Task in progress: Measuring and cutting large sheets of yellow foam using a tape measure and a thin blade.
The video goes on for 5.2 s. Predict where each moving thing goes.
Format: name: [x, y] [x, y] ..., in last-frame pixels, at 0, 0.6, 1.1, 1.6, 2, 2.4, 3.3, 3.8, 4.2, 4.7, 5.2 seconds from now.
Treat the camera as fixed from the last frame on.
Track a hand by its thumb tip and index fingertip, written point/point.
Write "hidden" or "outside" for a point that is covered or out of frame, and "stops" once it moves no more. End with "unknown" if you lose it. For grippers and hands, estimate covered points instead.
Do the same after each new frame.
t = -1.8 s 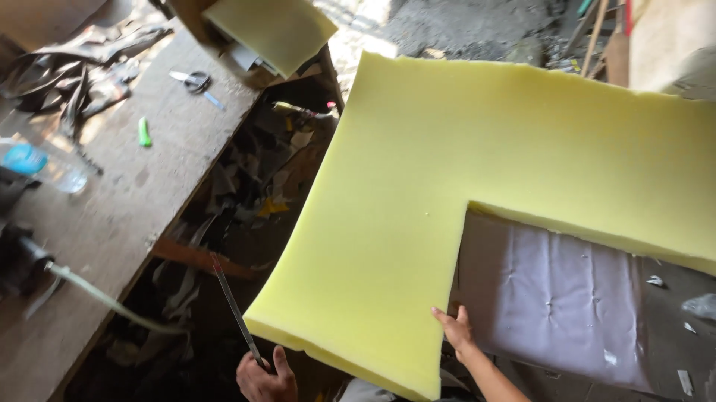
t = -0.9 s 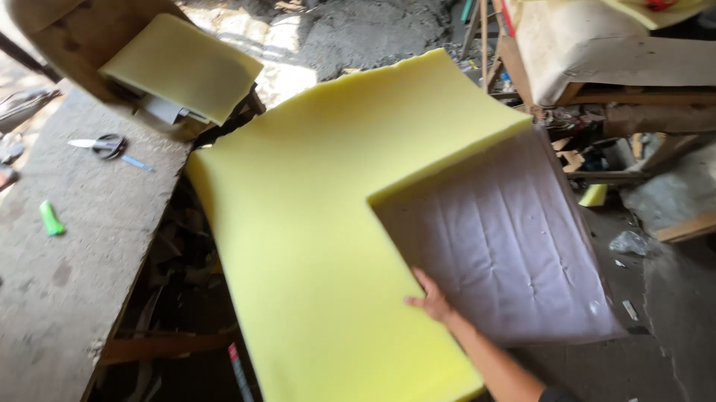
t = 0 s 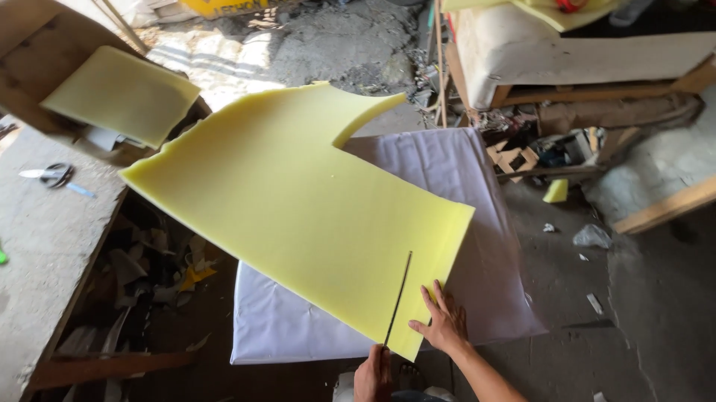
large L-shaped yellow foam sheet: [296, 195] [284, 175] [288, 175] [292, 173] [293, 173] [289, 177] [294, 173] stops
long thin metal blade: [398, 299] [408, 247] [424, 224] [424, 228] [422, 227] [422, 225] [426, 215] [430, 209] [427, 213] [420, 233] [417, 240]
left hand: [389, 353]/[384, 354] [389, 294]/[391, 284] [404, 268]/[406, 251] [405, 270]/[406, 253] [405, 269]/[406, 253] [406, 268]/[406, 251] [409, 257]/[411, 239] [413, 254]/[414, 235] [413, 253]/[413, 233] [404, 267]/[408, 263] [402, 272]/[408, 269]
right hand: [410, 321]/[423, 286] [417, 300]/[431, 276] [432, 248]/[446, 240] [433, 251]/[440, 208] [431, 251]/[438, 206] [425, 232]/[436, 209] [433, 219]/[436, 202] [432, 222]/[434, 203] [431, 223]/[433, 204] stops

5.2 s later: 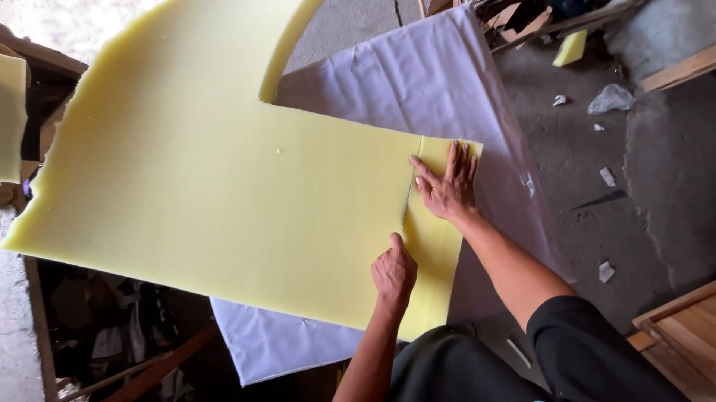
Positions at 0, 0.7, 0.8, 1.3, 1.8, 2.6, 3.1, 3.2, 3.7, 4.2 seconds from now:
large L-shaped yellow foam sheet: [224, 162] [228, 176] [228, 178] [226, 176] [225, 163] [227, 158] [228, 152] [227, 156] stops
long thin metal blade: [405, 208] [392, 280] [391, 283] [377, 350] [334, 316] [361, 156] [364, 149] [363, 153] [358, 171] [353, 189]
left hand: [394, 254]/[400, 249] [378, 321]/[384, 323] [378, 323]/[383, 326] [366, 390]/[365, 381] [335, 368]/[336, 359] [352, 200]/[353, 198] [352, 202]/[354, 196] [350, 206]/[352, 199] [348, 211]/[353, 207] [343, 228]/[349, 220]
right hand: [419, 178]/[411, 159] [416, 177]/[415, 153] [417, 177]/[414, 153] [418, 177]/[414, 152] [397, 177]/[414, 155] [400, 182]/[415, 156] [381, 171]/[377, 142] [367, 165]/[362, 136] [363, 164]/[357, 140] [363, 161]/[358, 140]

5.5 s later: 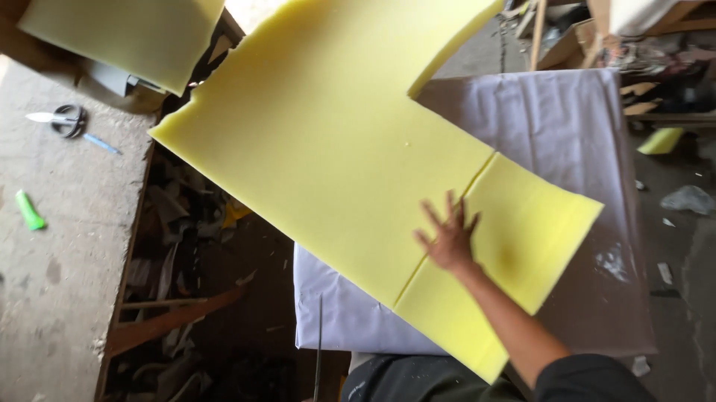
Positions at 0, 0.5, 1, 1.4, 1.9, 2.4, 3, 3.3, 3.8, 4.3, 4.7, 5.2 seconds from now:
large L-shaped yellow foam sheet: [358, 145] [360, 159] [377, 156] [374, 153] [375, 155] [377, 159] [377, 163] [379, 169] [378, 183] [377, 185] [380, 162] [384, 155]
long thin metal blade: hidden [370, 239] [460, 184] [461, 187] [462, 185] [459, 194] [446, 217] [430, 245] [409, 285] [381, 340] [323, 365] [441, 154]
right hand: [417, 233]/[424, 203] [416, 286]/[428, 248] [460, 211]/[477, 187] [467, 196]/[478, 170] [466, 194]/[472, 172] [466, 196]/[469, 172] [467, 194]/[468, 172] [468, 194]/[470, 172] [470, 193]/[475, 170] [473, 193]/[477, 170] [463, 181]/[481, 168] [455, 185]/[472, 166]

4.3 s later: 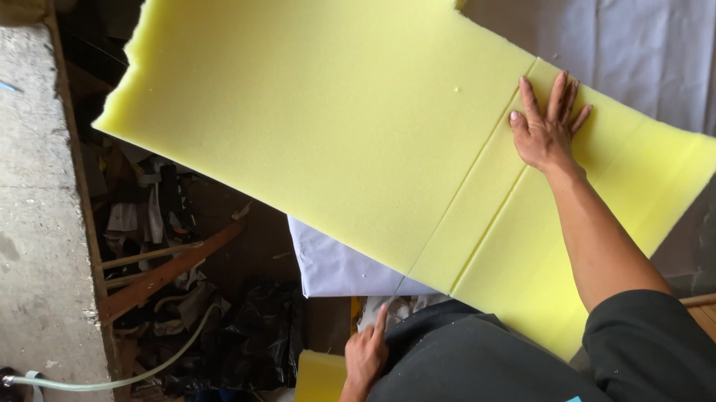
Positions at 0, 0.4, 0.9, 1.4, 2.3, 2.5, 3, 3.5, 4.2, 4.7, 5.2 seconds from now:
large L-shaped yellow foam sheet: [386, 112] [389, 78] [395, 65] [393, 68] [393, 69] [394, 69] [391, 70] [385, 81] [377, 90] [373, 90] [390, 103]
long thin metal blade: [399, 286] [342, 320] [472, 58] [473, 64] [475, 66] [484, 54] [466, 85] [443, 124] [402, 216] [356, 245] [311, 275]
left hand: [372, 338]/[382, 307] [363, 320]/[362, 301] [430, 140]/[443, 108] [429, 143]/[442, 112] [431, 146]/[445, 114] [438, 134]/[448, 98] [437, 149]/[447, 109] [418, 182]/[430, 144] [381, 263]/[388, 234] unknown
right hand: [515, 114]/[523, 79] [504, 98]/[527, 75] [491, 104]/[515, 74] [491, 105]/[517, 73] [482, 106]/[482, 62] [484, 106]/[483, 62] [486, 105]/[478, 63] [484, 105]/[476, 64] [484, 102]/[483, 58] [491, 101]/[490, 57] [395, 212]/[407, 170]

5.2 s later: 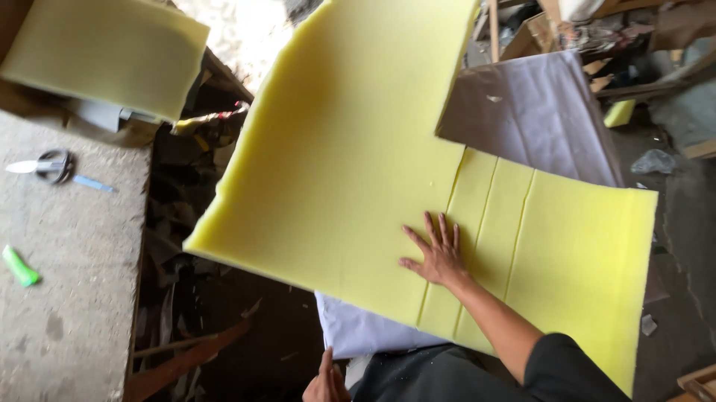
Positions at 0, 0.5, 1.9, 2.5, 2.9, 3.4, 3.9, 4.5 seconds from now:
large L-shaped yellow foam sheet: [386, 179] [398, 184] [395, 195] [390, 205] [392, 215] [390, 220] [400, 190] [391, 188]
long thin metal blade: [330, 329] [436, 180] [433, 193] [419, 263] [412, 296] [384, 378] [370, 277] [404, 182]
left hand: [336, 372]/[337, 353] [419, 242]/[426, 211] [423, 240]/[426, 210] [409, 318]/[414, 282] [400, 349]/[404, 313] outside [356, 350]/[359, 322] [388, 242]/[394, 217]
right hand: [400, 262]/[404, 228] [442, 211]/[446, 189] [447, 200]/[437, 170] [446, 195]/[441, 165] [447, 193]/[443, 164] [449, 194]/[441, 163] [429, 188]/[446, 162] [427, 194]/[417, 172]

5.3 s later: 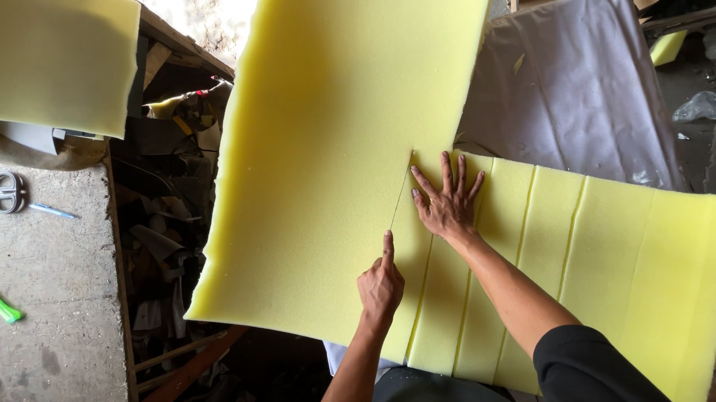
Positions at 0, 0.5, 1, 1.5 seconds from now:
long thin metal blade: [401, 192] [405, 187] [398, 214] [404, 193]
left hand: [383, 266]/[387, 232] [391, 255]/[394, 219] [387, 274]/[389, 238] [391, 259]/[394, 222]

